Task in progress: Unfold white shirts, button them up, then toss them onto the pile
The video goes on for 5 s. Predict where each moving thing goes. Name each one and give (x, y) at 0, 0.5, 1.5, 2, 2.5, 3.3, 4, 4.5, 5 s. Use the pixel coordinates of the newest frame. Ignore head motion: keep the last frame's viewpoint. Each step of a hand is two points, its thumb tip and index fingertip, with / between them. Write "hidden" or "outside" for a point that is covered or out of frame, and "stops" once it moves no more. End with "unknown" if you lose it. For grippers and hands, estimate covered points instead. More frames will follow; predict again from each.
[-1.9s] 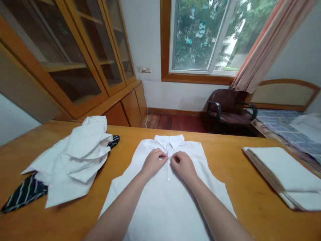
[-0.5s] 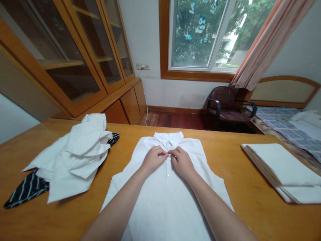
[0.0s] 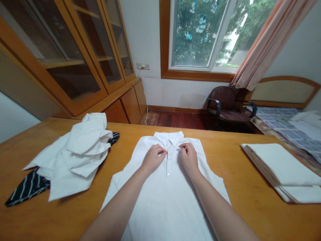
white button-up shirt: (168, 194) (168, 192) (175, 184) (171, 180) (171, 177) (172, 182) (173, 187) (172, 189) hidden
left hand: (165, 153)/(167, 155) (162, 149)/(165, 150) (162, 168)/(168, 160) (154, 151)/(158, 146) (190, 214)/(192, 204) unknown
right hand: (184, 149)/(180, 149) (183, 148)/(179, 147) (188, 156)/(182, 156) (185, 164)/(179, 157) (184, 158)/(179, 152) (190, 174)/(181, 166) (157, 215)/(155, 191) (177, 186)/(176, 189) unknown

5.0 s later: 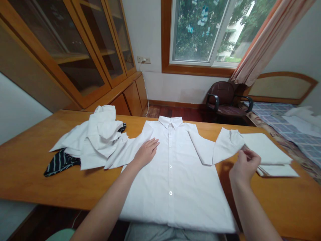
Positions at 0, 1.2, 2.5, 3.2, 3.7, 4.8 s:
left hand: (156, 148)/(160, 144) (166, 143)/(168, 144) (169, 146)/(169, 148) stops

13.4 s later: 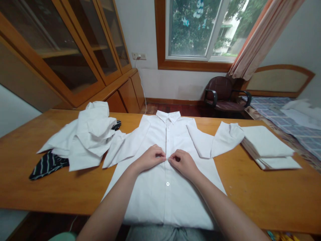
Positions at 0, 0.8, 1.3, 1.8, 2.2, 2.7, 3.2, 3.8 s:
left hand: (166, 159)/(166, 161) (167, 159)/(166, 161) (166, 158)/(165, 159) (166, 158)/(165, 159) (167, 158)/(166, 160) (166, 158)/(168, 159) (162, 151)/(168, 149) (158, 144)/(165, 143)
right hand: (170, 160)/(171, 162) (170, 160)/(172, 162) (172, 160)/(171, 161) (171, 160)/(170, 161) (170, 160)/(168, 160) (175, 158)/(171, 158) (182, 156)/(176, 154) (179, 162)/(174, 155)

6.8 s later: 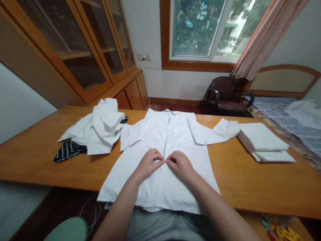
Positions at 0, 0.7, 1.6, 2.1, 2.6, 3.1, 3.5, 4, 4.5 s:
white button-up shirt: (166, 145) (166, 145) (166, 144) (167, 145) (167, 144) (167, 145) (167, 151) (171, 156) (172, 157)
left hand: (164, 161)/(164, 163) (164, 161)/(164, 163) (163, 158)/(164, 159) (166, 163)/(168, 157) (162, 158)/(161, 159) (159, 159)/(161, 156) (160, 172)/(163, 170) (168, 171)/(168, 172) (172, 153)/(169, 141)
right hand: (167, 162)/(167, 163) (167, 162)/(167, 163) (169, 160)/(168, 159) (176, 156)/(176, 156) (177, 154)/(177, 156) (171, 158)/(172, 160) (175, 164)/(178, 170) (179, 162)/(178, 161) (184, 156)/(185, 160)

